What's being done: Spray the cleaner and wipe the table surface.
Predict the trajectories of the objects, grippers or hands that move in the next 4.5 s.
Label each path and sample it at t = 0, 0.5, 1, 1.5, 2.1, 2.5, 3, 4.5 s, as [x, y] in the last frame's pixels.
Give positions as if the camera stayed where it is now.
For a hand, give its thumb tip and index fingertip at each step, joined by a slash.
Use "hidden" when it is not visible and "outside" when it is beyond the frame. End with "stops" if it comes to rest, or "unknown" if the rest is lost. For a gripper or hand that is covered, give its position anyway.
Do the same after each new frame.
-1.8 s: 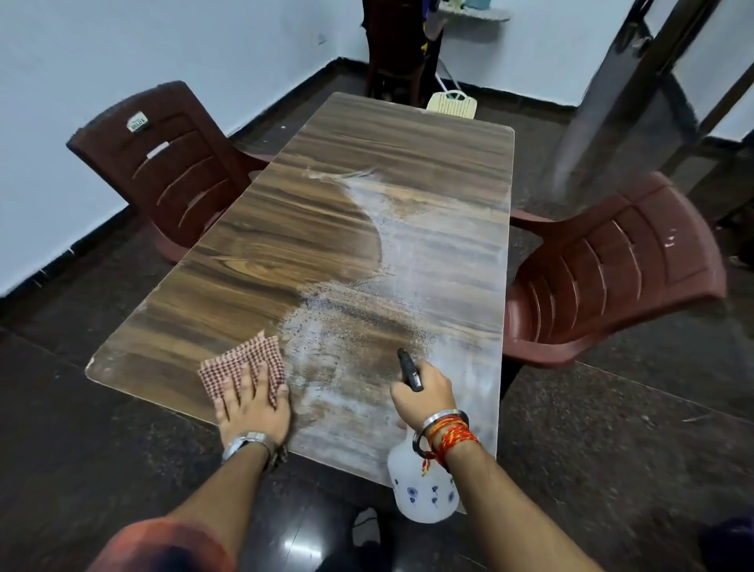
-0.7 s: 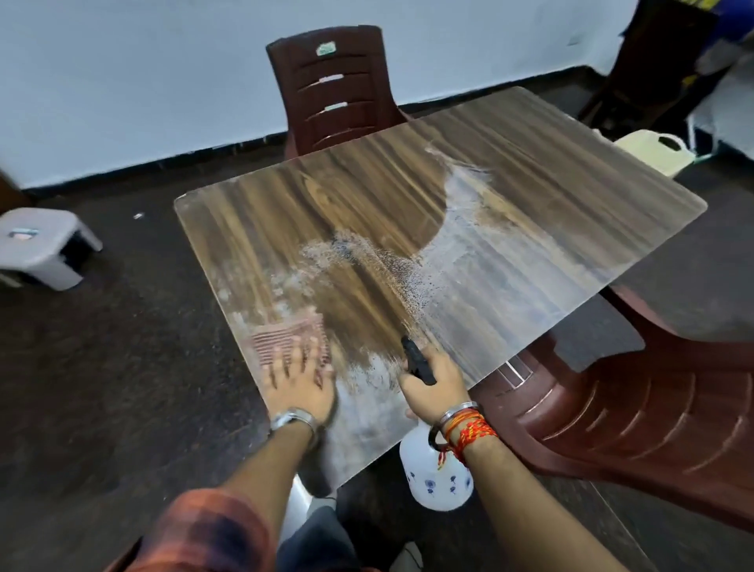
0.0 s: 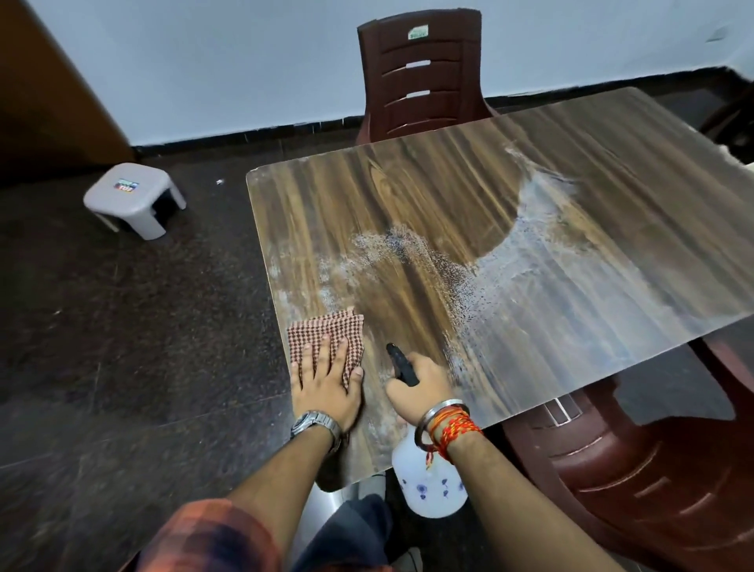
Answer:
red and white checkered rag: [325, 343] [294, 258] [321, 335] [355, 386] [322, 394] [411, 343] [484, 337] [576, 332]
white spray bottle with black nozzle: [426, 458] [437, 389] [465, 412] [549, 483] [579, 487] [605, 442] [678, 421] outside
left hand: [356, 366]/[341, 338] [326, 273]/[310, 256] [357, 350]/[336, 326] [399, 392]/[370, 370] [369, 396]/[334, 381] [455, 358]/[427, 336] [522, 355]/[494, 331] [602, 325]/[568, 319]
right hand: [395, 381]/[400, 383] [409, 327]/[410, 327] [420, 354]/[419, 352] [493, 416]/[487, 411] [526, 414]/[522, 412] [561, 369]/[560, 371] [627, 349]/[640, 354] outside

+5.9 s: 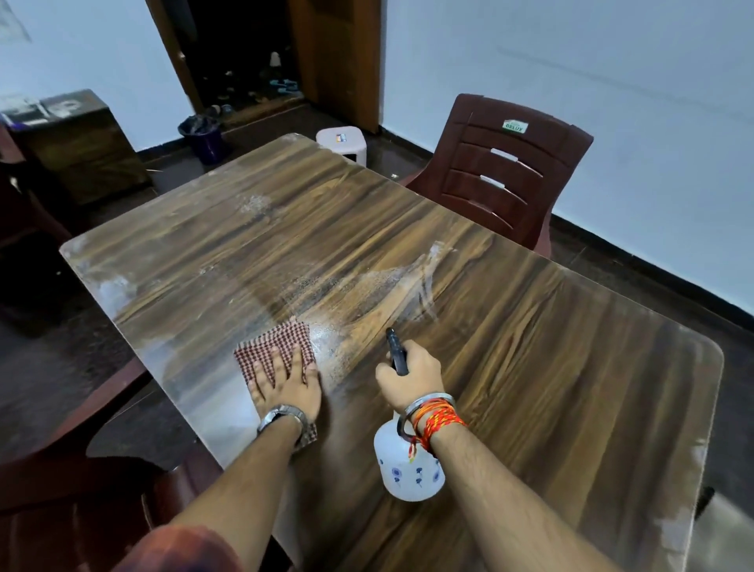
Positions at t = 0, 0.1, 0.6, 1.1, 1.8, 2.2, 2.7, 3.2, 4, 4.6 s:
red and white checkered rag: [276, 353] [277, 334] [321, 259] [461, 244] [376, 277] [504, 397] [258, 408] [386, 507] outside [693, 542]
white spray bottle with black nozzle: [408, 443] [407, 435] [445, 359] [501, 373] [514, 446] [589, 550] outside outside outside outside
left hand: [311, 364]/[293, 344] [311, 348]/[294, 329] [348, 275]/[336, 261] [473, 268]/[472, 252] [397, 300]/[391, 280] [516, 438]/[514, 404] [296, 425]/[275, 397] [404, 554]/[407, 499] outside outside/[688, 524]
right hand: [384, 364]/[389, 367] [386, 358]/[389, 360] [436, 304]/[437, 310] [496, 321]/[497, 322] [505, 370]/[507, 375] [550, 431]/[555, 433] [509, 499]/[513, 495] outside outside outside

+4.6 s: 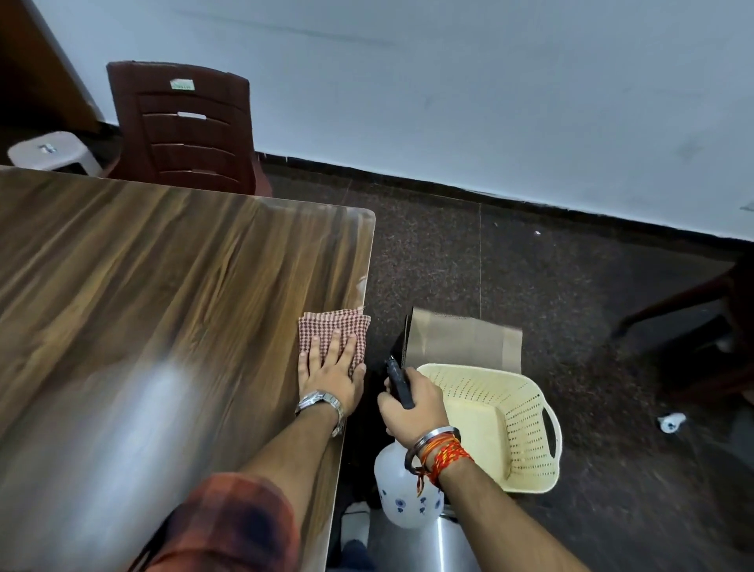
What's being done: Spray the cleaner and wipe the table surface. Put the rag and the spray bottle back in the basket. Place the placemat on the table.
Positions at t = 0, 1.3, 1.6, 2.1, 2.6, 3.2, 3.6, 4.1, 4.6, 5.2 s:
red and white checkered rag: [332, 339] [437, 405] [432, 440] [430, 435] [430, 432] [422, 442] stops
white spray bottle with black nozzle: [408, 472] [509, 421] [512, 448] [501, 444] [498, 438] stops
left hand: [361, 361]/[351, 332] [461, 369]/[456, 366] [458, 411]/[454, 414] [451, 418]/[445, 404] [464, 433]/[447, 412] [490, 383]/[469, 345] [497, 349]/[479, 303] [476, 334]/[460, 299] [456, 340]/[441, 314] [441, 329]/[410, 307]
right hand: [380, 393]/[385, 393] [520, 381]/[530, 382] [526, 403]/[538, 398] [518, 430]/[539, 403] [509, 421]/[536, 397] [521, 373]/[539, 345] [532, 340]/[546, 311] [506, 328]/[520, 306] [501, 348]/[507, 335] [495, 343]/[518, 331]

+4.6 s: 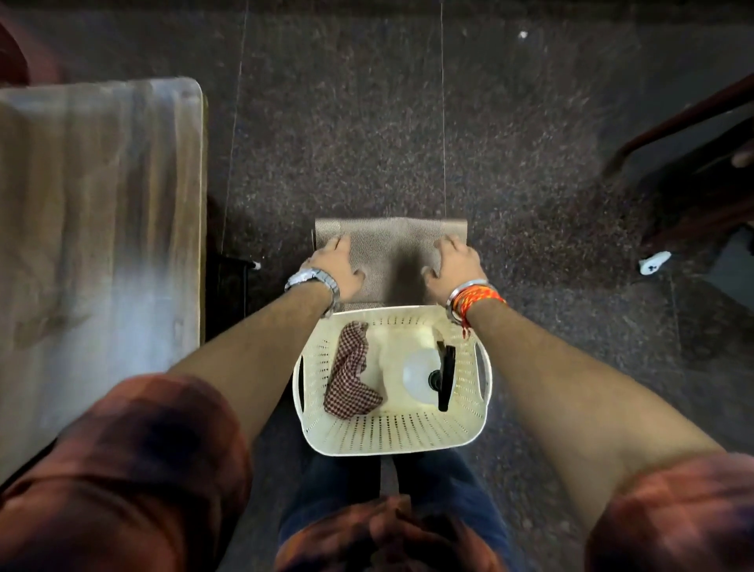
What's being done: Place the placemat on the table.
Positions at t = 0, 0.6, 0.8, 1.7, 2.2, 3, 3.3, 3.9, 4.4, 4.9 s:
brown woven placemat: [391, 262] [389, 264] [390, 262] [290, 172] outside outside outside outside outside outside
left hand: [364, 270]/[344, 231] [353, 247]/[311, 221] [349, 247]/[305, 221] [300, 219]/[289, 251] outside outside outside outside outside outside
right hand: [425, 269]/[437, 245] [429, 251]/[461, 226] [429, 245]/[474, 221] [298, 186]/[305, 171] outside outside outside outside outside outside

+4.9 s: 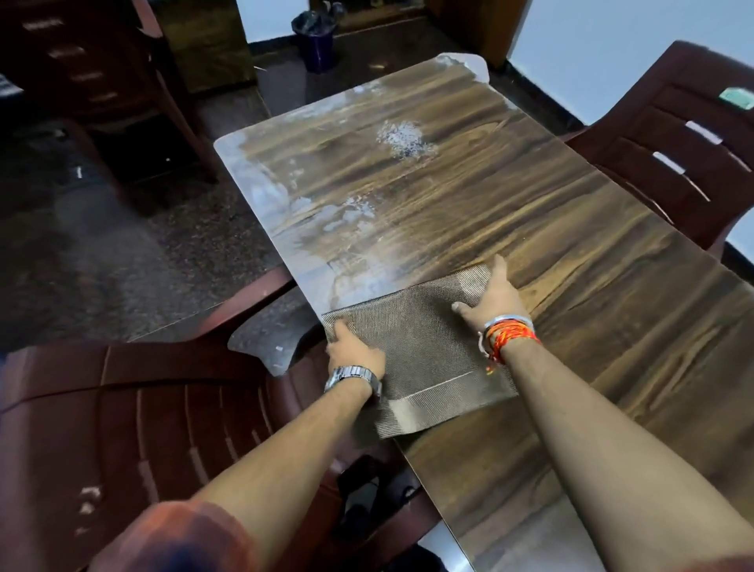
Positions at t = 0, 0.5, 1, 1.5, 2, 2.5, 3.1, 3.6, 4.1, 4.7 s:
brown woven placemat: [422, 351] [441, 350] [408, 308] stops
left hand: [370, 350]/[347, 322] [360, 319]/[361, 317] [374, 309]/[352, 289] [399, 333]/[387, 299] [400, 330]/[390, 294] [408, 334]/[392, 294] [412, 342]/[394, 299] [439, 364]/[424, 311] outside outside
right hand: [453, 305]/[495, 265] [511, 239]/[497, 258] [391, 352]/[414, 306] [402, 364]/[415, 310] [387, 360]/[412, 313] [399, 367]/[449, 330] [444, 384]/[518, 348] [525, 418]/[591, 401] outside outside

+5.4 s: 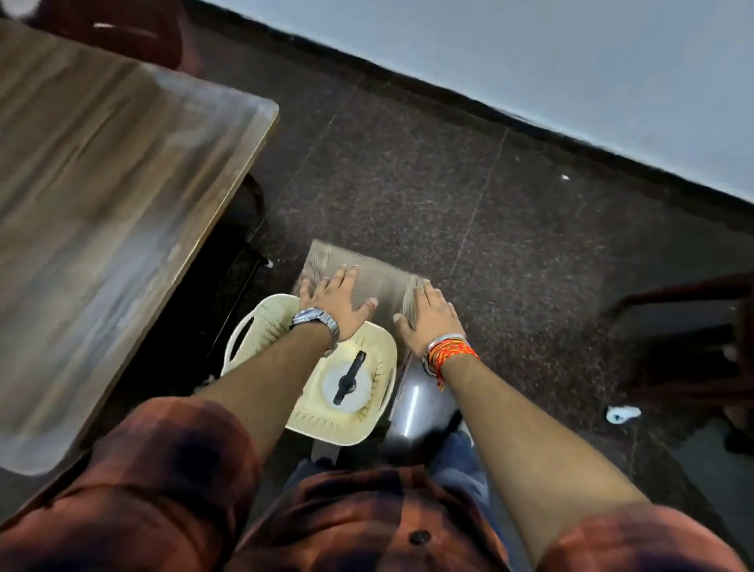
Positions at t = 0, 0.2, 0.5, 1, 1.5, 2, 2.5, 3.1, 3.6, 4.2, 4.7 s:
brown woven placemat: [371, 289] [371, 289] [371, 289] [371, 289] [357, 267] [250, 108] [171, 60] [99, 58] [52, 62] outside outside
left hand: [373, 298]/[353, 265] [385, 292]/[356, 265] [402, 279]/[366, 258] [374, 261]/[334, 251] [356, 238]/[302, 239] [236, 116]/[187, 152] [150, 83]/[156, 97] [98, 66]/[99, 61] [8, 60]/[14, 46] outside [34, 32]/[2, 49]
right hand: [399, 313]/[420, 286] [426, 302]/[433, 271] [438, 277]/[436, 256] [387, 272]/[382, 255] [357, 230]/[344, 237] [270, 73]/[250, 59] [164, 13]/outside [59, 16]/[46, 20] [45, 13]/[31, 33] outside outside

